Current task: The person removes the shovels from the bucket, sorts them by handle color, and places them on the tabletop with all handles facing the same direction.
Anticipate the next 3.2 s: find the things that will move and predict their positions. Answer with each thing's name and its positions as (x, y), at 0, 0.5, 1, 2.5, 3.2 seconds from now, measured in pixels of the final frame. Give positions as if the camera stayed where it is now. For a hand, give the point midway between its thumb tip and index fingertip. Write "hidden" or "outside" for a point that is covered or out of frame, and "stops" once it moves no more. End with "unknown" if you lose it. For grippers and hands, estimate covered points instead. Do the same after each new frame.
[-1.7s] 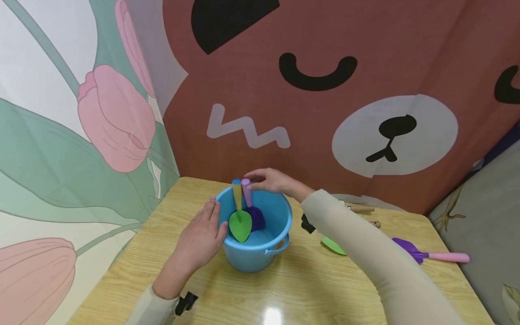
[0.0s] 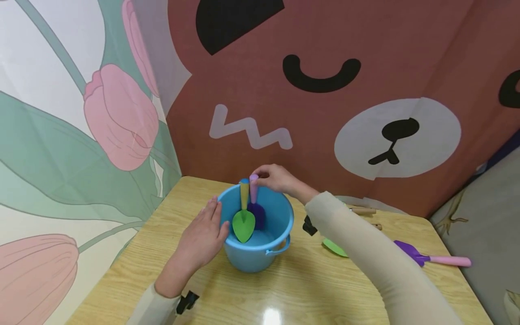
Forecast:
purple shovel with pink handle: (254, 203) (256, 196) (258, 186) (276, 151) (292, 147)
right hand: (254, 179) (255, 171) (259, 159) (281, 117) (301, 109)

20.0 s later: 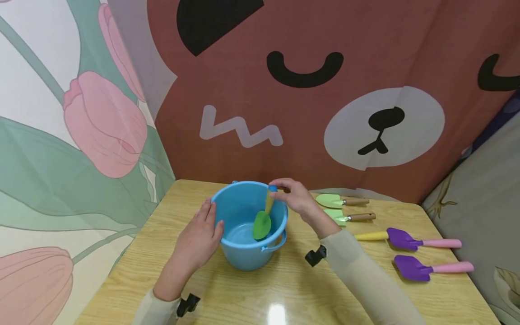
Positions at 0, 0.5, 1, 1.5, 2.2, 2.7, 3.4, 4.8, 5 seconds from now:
green shovel with yellow handle: (266, 213) (270, 202) (272, 198) (277, 190) (292, 187) (317, 188) (344, 216) (362, 255) (363, 257)
right hand: (272, 189) (275, 175) (283, 164) (294, 156) (316, 150) (356, 157) (384, 195) (403, 239) (403, 242)

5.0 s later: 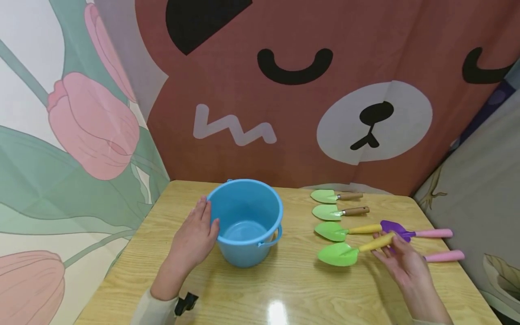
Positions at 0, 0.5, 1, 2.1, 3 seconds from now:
green shovel with yellow handle: (357, 250) (355, 254) (351, 256) stops
right hand: (395, 234) (392, 238) (388, 237) (390, 250) (388, 254)

